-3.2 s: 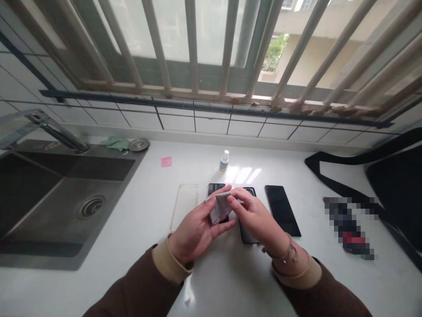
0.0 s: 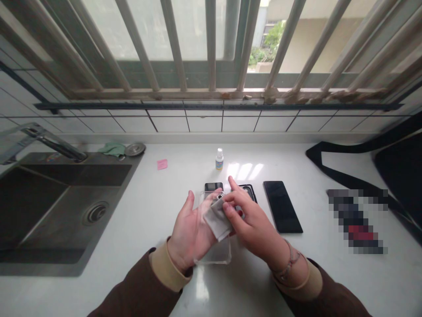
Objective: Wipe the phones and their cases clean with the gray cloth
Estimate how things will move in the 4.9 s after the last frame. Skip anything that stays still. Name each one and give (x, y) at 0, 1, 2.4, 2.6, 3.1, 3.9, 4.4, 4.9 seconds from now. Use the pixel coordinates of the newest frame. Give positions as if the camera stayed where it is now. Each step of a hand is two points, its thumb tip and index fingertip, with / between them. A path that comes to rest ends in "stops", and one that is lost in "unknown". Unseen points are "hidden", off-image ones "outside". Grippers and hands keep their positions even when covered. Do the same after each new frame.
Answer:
gray cleaning cloth: (219, 219) (202, 219) (205, 219) (212, 231) (213, 201) (240, 192) (210, 203) (203, 235)
clear phone case: (214, 231) (208, 222) (209, 225) (208, 220) (216, 231) (204, 213) (205, 221) (192, 214)
left hand: (196, 191)/(222, 189) (190, 190)/(214, 189) (199, 191)/(215, 188) (195, 190)/(212, 189) (208, 194)/(228, 194) (190, 188)/(206, 185) (195, 191)/(210, 184) (180, 188)/(194, 177)
right hand: (226, 205)/(221, 206) (211, 233)/(200, 225) (214, 225)/(203, 222) (218, 219)/(210, 223) (226, 211)/(212, 202) (245, 191)/(235, 189) (219, 217)/(206, 204) (210, 237)/(201, 241)

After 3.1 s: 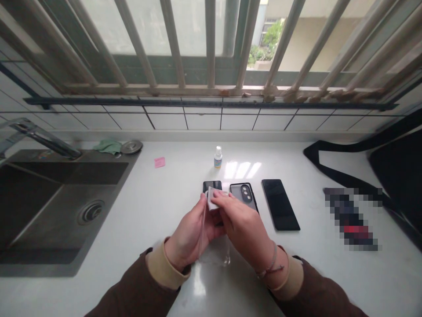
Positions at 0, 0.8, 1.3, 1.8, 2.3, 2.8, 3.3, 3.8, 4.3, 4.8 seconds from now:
gray cleaning cloth: (212, 199) (239, 191) (208, 202) (202, 233) (236, 183) (232, 188) (208, 219) (245, 188) (202, 231) (205, 237)
clear phone case: (215, 229) (203, 212) (204, 219) (191, 212) (204, 226) (204, 223) (202, 219) (202, 219) (195, 215) (197, 214)
left hand: (207, 193)/(227, 193) (189, 186)/(205, 184) (193, 189)/(209, 183) (178, 186)/(192, 175) (198, 187)/(220, 183) (197, 187)/(219, 186) (194, 186)/(208, 181) (194, 185)/(214, 183) (187, 184)/(200, 175) (187, 187)/(198, 175)
right hand: (225, 209)/(211, 200) (244, 189)/(234, 187) (218, 215)/(205, 202) (209, 235)/(199, 240) (245, 194)/(235, 180) (240, 198)/(229, 185) (221, 221)/(207, 223) (252, 196)/(242, 185) (213, 231)/(201, 233) (205, 232)/(201, 239)

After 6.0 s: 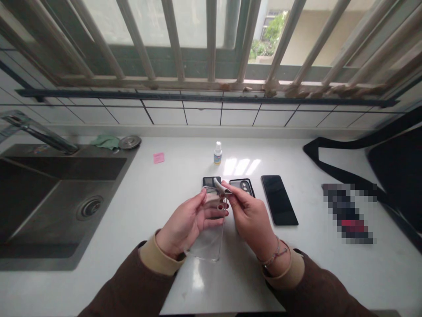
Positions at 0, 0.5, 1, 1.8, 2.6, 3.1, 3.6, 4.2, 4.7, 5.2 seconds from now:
gray cleaning cloth: (222, 188) (211, 204) (218, 197) (209, 208) (207, 210) (216, 201) (208, 212) (219, 209) (218, 199) (243, 178)
clear phone case: (207, 223) (197, 206) (211, 217) (197, 221) (181, 208) (180, 204) (181, 205) (220, 234) (208, 196) (205, 222)
left hand: (208, 190)/(225, 196) (182, 179)/(199, 179) (208, 189)/(217, 184) (194, 189)/(209, 185) (181, 196)/(174, 189) (183, 199)/(173, 185) (196, 211)/(169, 185) (232, 229)/(223, 207) (218, 206)/(214, 185) (197, 182)/(221, 189)
right hand: (230, 196)/(221, 184) (215, 207)/(209, 215) (225, 191)/(216, 190) (215, 209)/(205, 210) (213, 204)/(204, 207) (220, 198)/(211, 199) (212, 205)/(204, 207) (216, 201)/(213, 210) (221, 199)/(212, 200) (249, 186)/(240, 177)

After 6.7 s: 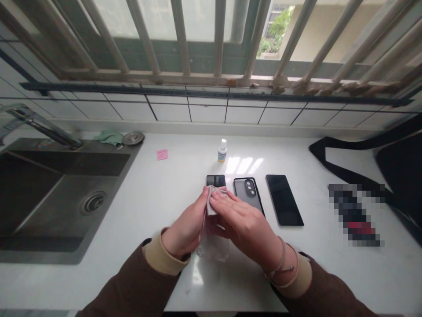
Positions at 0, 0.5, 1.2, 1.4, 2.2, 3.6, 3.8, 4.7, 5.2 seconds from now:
gray cleaning cloth: (214, 199) (208, 212) (205, 224) (220, 199) (194, 247) (203, 253) (203, 252) (206, 218) (202, 221)
clear phone case: (214, 227) (204, 207) (186, 193) (188, 195) (186, 198) stops
black phone with silver edges: (216, 195) (216, 195) (216, 195) (216, 195) (216, 195) (218, 200) (220, 204) (211, 207) (208, 200)
left hand: (210, 185)/(231, 192) (195, 178)/(211, 177) (166, 172)/(182, 167) (169, 171)/(185, 165) (198, 183)/(183, 178) (224, 178)/(215, 181) (228, 202)/(228, 192) (198, 175)/(220, 184) (195, 176)/(219, 184)
right hand: (222, 216)/(207, 202) (224, 219)/(207, 212) (221, 230)/(202, 229) (232, 211)/(219, 197) (212, 254)/(194, 251) (212, 250)/(205, 253) (212, 251)/(204, 251) (218, 224)/(204, 219) (218, 229)/(201, 221)

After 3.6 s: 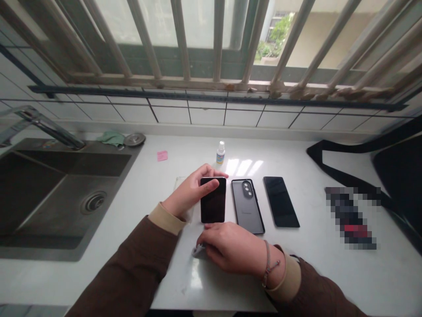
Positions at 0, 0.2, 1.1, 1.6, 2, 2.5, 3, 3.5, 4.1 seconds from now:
gray cleaning cloth: (199, 252) (199, 251) (202, 217) (197, 220) (203, 213) (220, 190) (209, 205) (203, 213) (224, 185)
black phone with silver edges: (213, 200) (215, 204) (207, 207) (205, 200) (212, 200) (221, 216) (215, 206) (208, 199) (219, 216)
left hand: (219, 179)/(211, 182) (222, 202)/(223, 192) (195, 176)/(217, 184) (192, 176)/(216, 185) (202, 180)/(216, 174) (218, 184)/(233, 178) (208, 183)/(227, 185) (196, 178)/(212, 174) (218, 185)/(233, 183)
right hand: (208, 250)/(200, 252) (207, 250)/(200, 250) (213, 223)/(200, 219) (213, 229)/(197, 220) (217, 221)/(202, 211) (231, 205)/(217, 191) (221, 212)/(204, 204) (217, 219)/(198, 214) (234, 201)/(222, 184)

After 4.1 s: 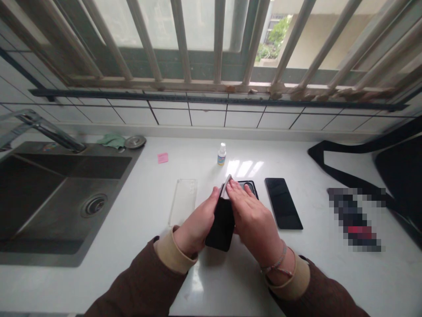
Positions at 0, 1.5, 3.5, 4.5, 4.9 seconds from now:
gray cleaning cloth: (226, 188) (236, 188) (239, 184) (212, 234) (202, 255)
left hand: (221, 187)/(235, 185) (212, 183)/(241, 209) (204, 181)/(235, 197) (224, 194)/(237, 205) (216, 188)/(231, 204)
right hand: (237, 204)/(224, 186) (243, 194)/(232, 193) (244, 189)/(234, 190) (225, 241)/(207, 235) (212, 267)/(198, 258)

